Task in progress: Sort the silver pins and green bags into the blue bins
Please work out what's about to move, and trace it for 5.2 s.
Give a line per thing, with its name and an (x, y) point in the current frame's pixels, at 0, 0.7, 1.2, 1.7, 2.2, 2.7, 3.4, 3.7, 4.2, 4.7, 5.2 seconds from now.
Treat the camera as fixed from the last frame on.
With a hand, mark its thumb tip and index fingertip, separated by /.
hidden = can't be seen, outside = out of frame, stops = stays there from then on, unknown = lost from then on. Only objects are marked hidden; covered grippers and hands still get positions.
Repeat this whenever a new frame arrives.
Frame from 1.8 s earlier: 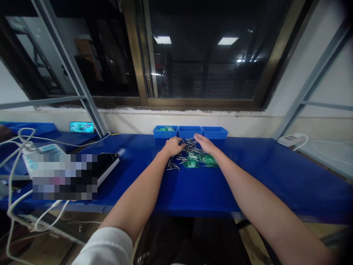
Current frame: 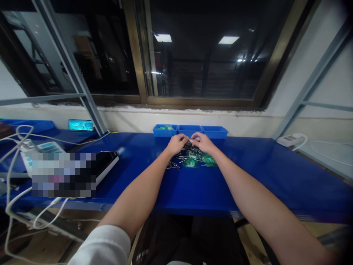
silver pin: (189, 140) (196, 138) hidden hidden hidden hidden hidden hidden hidden hidden hidden
silver pin: hidden hidden hidden hidden hidden hidden (191, 139) (191, 139) (203, 130) hidden hidden
left hand: (188, 138)/(188, 142) (190, 141)/(189, 143) (189, 142)/(189, 144) (187, 144)/(187, 144) (187, 145)/(187, 145) (186, 145)/(187, 145) (193, 143)/(193, 145) (190, 141)/(189, 145) (186, 139)/(187, 139) (185, 143)/(185, 141) (186, 146)/(187, 146)
right hand: (190, 141)/(191, 140) (199, 135)/(199, 137) (203, 136)/(206, 128) (194, 147)/(193, 148) (212, 139)/(208, 135) (213, 145)/(212, 142) (191, 142)/(192, 141) (192, 137)/(194, 140) (204, 130)/(203, 133) (200, 140)/(199, 137) (193, 146)/(193, 148)

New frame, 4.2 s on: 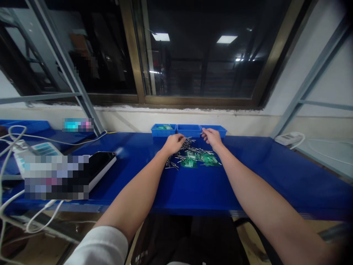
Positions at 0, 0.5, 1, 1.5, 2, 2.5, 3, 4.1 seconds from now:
left hand: (185, 138)/(186, 139) (184, 143)/(184, 141) (185, 146)/(185, 145) (187, 143)/(186, 139) (184, 138)/(184, 140) (186, 137)/(184, 142) (184, 140)/(184, 142) (186, 149)/(186, 147)
right hand: (203, 129)/(202, 133) (198, 139)/(198, 137) (192, 146)/(192, 147) (192, 144)/(191, 145) (189, 141)/(190, 140) (193, 138)/(196, 142) (205, 136)/(206, 129) (192, 148)/(194, 149)

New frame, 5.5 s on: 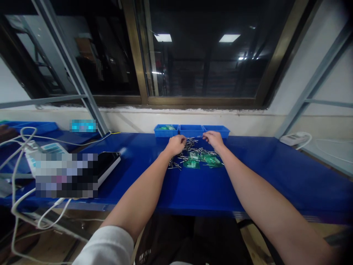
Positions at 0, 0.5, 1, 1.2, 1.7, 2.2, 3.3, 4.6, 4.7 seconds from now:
left hand: (186, 140)/(187, 141) (187, 146)/(187, 144) (189, 146)/(188, 147) (189, 147)/(188, 148) (190, 144)/(187, 145) (189, 146)/(187, 148) (188, 147)/(189, 150) (185, 140)/(185, 141) (185, 140)/(186, 141)
right hand: (203, 134)/(202, 135) (201, 137)/(200, 137) (193, 148)/(193, 150) (193, 148)/(193, 150) (195, 146)/(193, 145) (195, 146)/(193, 146) (196, 146)/(191, 145) (204, 131)/(205, 128) (207, 130)/(211, 126)

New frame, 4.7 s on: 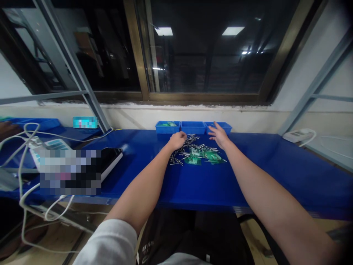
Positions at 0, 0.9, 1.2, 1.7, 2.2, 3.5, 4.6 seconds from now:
left hand: (186, 137)/(187, 137) (185, 147)/(185, 146) (183, 144)/(185, 146) (192, 140)/(191, 135) (194, 144)/(193, 133) (182, 146)/(184, 145) (191, 141)/(192, 137)
right hand: (209, 127)/(212, 122) (194, 143)/(194, 144) (194, 143)/(194, 144) (193, 140)/(191, 138) (196, 136)/(196, 139) (198, 136)/(197, 135) (193, 139)/(192, 139)

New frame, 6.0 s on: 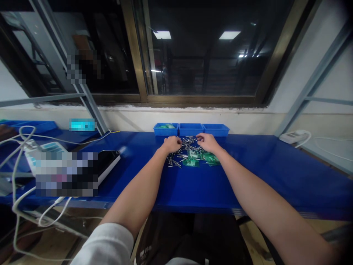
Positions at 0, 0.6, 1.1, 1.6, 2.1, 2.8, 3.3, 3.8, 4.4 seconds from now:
silver pin: hidden hidden (190, 141) (197, 138) hidden hidden hidden hidden hidden
left hand: (181, 145)/(182, 145) (182, 149)/(182, 149) (189, 144)/(189, 144) (179, 139)/(180, 136) (177, 140)/(179, 138) (180, 146)/(181, 147) (183, 142)/(184, 143) (189, 143)/(188, 143) (183, 140)/(182, 140)
right hand: (199, 142)/(195, 137) (196, 144)/(192, 140) (192, 144)/(190, 144) (199, 138)/(197, 138) (207, 135)/(206, 127) (198, 141)/(196, 135) (194, 144)/(190, 139) (194, 141)/(193, 143) (204, 135)/(210, 124)

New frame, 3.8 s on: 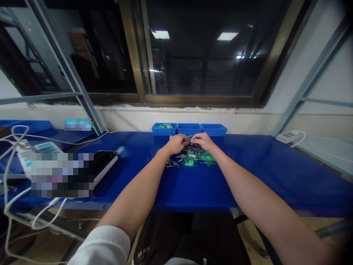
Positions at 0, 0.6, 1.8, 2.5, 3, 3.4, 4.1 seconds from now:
left hand: (187, 143)/(187, 143) (181, 140)/(180, 140) (179, 146)/(177, 146) (185, 141)/(186, 142) (181, 138)/(184, 135) (181, 148)/(182, 146) (185, 143)/(186, 142)
right hand: (192, 141)/(191, 143) (202, 135)/(208, 124) (192, 144)/(189, 142) (189, 141)/(189, 142) (204, 132)/(204, 128) (201, 135)/(203, 129) (190, 145)/(188, 143)

